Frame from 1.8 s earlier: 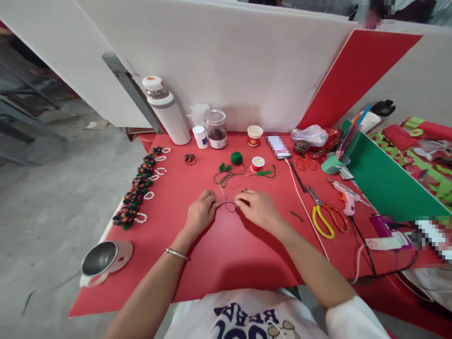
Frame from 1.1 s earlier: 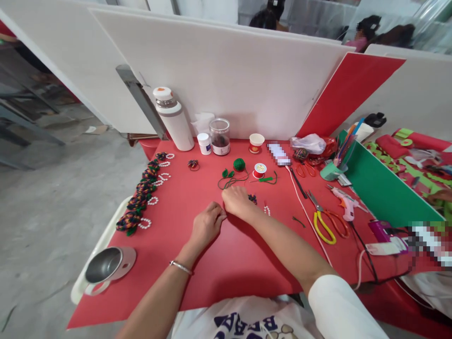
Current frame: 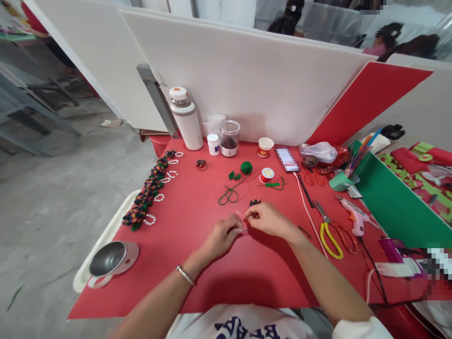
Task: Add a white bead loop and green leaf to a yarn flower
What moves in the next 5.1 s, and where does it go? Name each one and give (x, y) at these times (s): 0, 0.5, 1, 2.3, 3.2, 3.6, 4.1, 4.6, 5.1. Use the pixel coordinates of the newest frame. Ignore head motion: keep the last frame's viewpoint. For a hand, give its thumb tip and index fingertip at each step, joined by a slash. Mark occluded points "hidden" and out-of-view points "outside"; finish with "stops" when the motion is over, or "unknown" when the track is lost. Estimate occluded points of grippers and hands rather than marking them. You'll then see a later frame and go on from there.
multicolored yarn flower: (255, 202) (255, 202) (255, 202) (259, 209) (258, 210) (257, 207) (259, 210) stops
white bead loop: (272, 217) (272, 217) (272, 217) (259, 216) (257, 210) (258, 208) (259, 210) (261, 212) (264, 217)
short red thread: (242, 229) (244, 208) (257, 198) hidden hidden hidden hidden hidden (253, 209)
sewing needle: (240, 216) (285, 163) (273, 164) stops
left hand: (242, 228)/(240, 235) (241, 203)/(243, 205) (252, 201)/(254, 199) (258, 209)/(261, 213) (257, 207)/(257, 215) (258, 210)/(261, 215) (256, 209)/(260, 215) (258, 213)/(262, 213) (251, 213)/(256, 206)
right hand: (252, 220)/(245, 223) (290, 168)/(286, 166) (280, 199)/(277, 202) (262, 210)/(261, 212) (263, 213)/(258, 212) (260, 210)/(255, 206) (263, 213)/(260, 212) (266, 211)/(266, 220) (268, 216)/(267, 219)

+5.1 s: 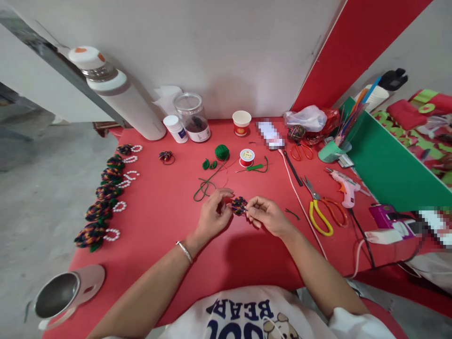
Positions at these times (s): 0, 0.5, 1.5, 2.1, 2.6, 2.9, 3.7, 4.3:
multicolored yarn flower: (239, 205) (242, 210) (251, 220) (251, 218) (252, 223) (253, 224) (245, 219) (245, 220)
white bead loop: (244, 209) (248, 215) (260, 219) (257, 213) (252, 213) (252, 214) (244, 208) (245, 207)
short red thread: (230, 202) (245, 204) (243, 201) (248, 200) (251, 204) (252, 208) (249, 236) (253, 235)
left hand: (229, 207)/(234, 197) (237, 209)/(244, 203) (229, 212)/(230, 215) (237, 213)/(247, 214) (240, 218)/(241, 222) (243, 221)/(245, 224) (239, 219)/(240, 223) (238, 217)/(243, 218)
right hand: (247, 209)/(248, 211) (251, 203)/(250, 200) (254, 205)/(251, 196) (256, 202)/(252, 195) (260, 200)/(255, 195) (261, 212)/(251, 200) (247, 219)/(238, 211) (246, 219)/(234, 215)

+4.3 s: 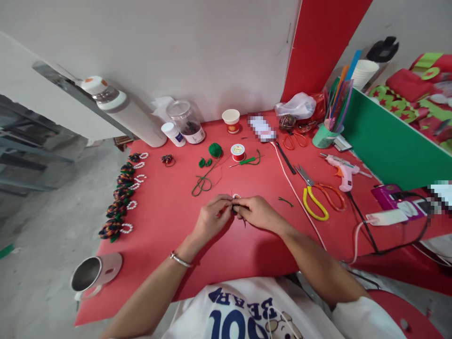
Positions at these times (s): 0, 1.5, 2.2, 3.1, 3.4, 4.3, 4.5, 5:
multicolored yarn flower: (236, 209) (234, 207) (232, 204) stops
white bead loop: (236, 197) hidden (242, 200) (234, 198) (232, 197) hidden hidden (227, 193)
short red thread: (244, 222) hidden (239, 199) hidden hidden hidden hidden hidden
right hand: (236, 208)/(226, 205) (233, 214)/(226, 197) (242, 199)/(246, 205) (237, 200)/(233, 204) (238, 198)/(236, 203) (237, 198)/(233, 201) (237, 198)/(233, 200) (236, 197)/(231, 197)

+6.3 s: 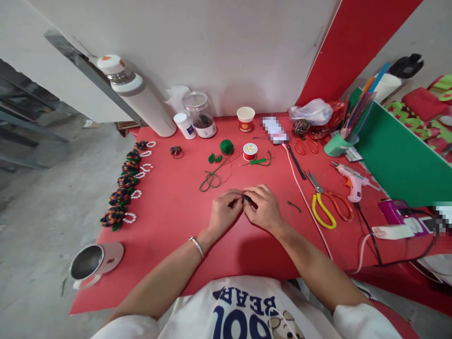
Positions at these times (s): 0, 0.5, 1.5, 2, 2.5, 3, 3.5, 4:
right hand: (247, 200)/(241, 194) (245, 192)/(242, 192) (253, 183)/(254, 187) (244, 199)/(242, 197) (246, 197)/(242, 199) (245, 197)/(242, 199) (255, 192)/(254, 196) (254, 191)/(254, 193)

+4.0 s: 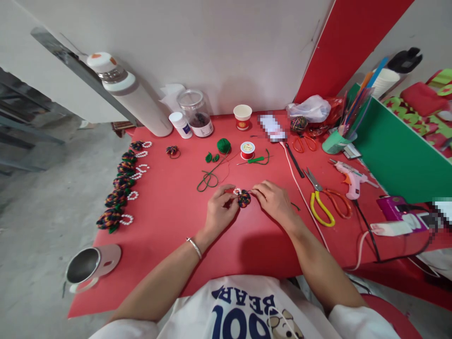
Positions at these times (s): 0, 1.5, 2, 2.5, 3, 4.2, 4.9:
multicolored yarn flower: (244, 199) (243, 199) (242, 206) (243, 209) (245, 205) (246, 203) (249, 203)
white bead loop: (237, 191) hidden hidden hidden (247, 195) (245, 191) (245, 192)
short red thread: (251, 193) hidden hidden (243, 197) (244, 198) (255, 196) (257, 203)
left hand: (236, 198)/(240, 199) (237, 199)/(243, 198) (238, 201)/(244, 201) (237, 202)/(242, 203) (237, 202)/(241, 206) (239, 200)/(243, 203) (242, 207)/(250, 206)
right hand: (252, 190)/(252, 192) (247, 195)/(245, 196) (248, 198)/(242, 197) (249, 201)/(240, 198) (252, 193)/(249, 193) (263, 197)/(254, 189) (257, 193)/(253, 204)

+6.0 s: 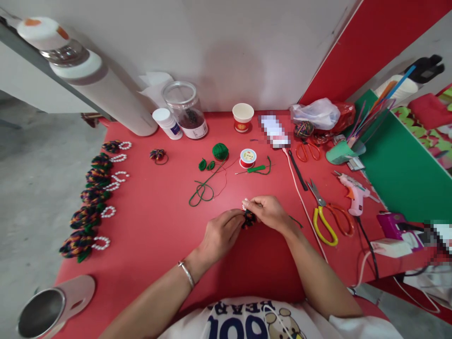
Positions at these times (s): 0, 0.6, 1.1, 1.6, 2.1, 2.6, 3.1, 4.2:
multicolored yarn flower: (249, 218) (250, 220) (249, 216) (248, 216) (247, 216) (246, 218) (240, 213) (239, 214)
short red thread: hidden (242, 208) (241, 204) (246, 205) (250, 206) (247, 194) (247, 193) (232, 207)
left hand: (240, 222)/(246, 220) (241, 224)/(247, 222) (241, 219)/(246, 220) (240, 216)/(244, 217) (239, 213)/(242, 218) (238, 212)/(241, 217) (233, 201)/(246, 192) (233, 208)/(233, 215)
right hand: (244, 202)/(251, 216) (246, 205)/(251, 217) (245, 202)/(248, 210) (247, 200)/(244, 206) (254, 208)/(250, 206) (252, 208)/(248, 208) (242, 214)/(239, 217) (246, 213)/(248, 224)

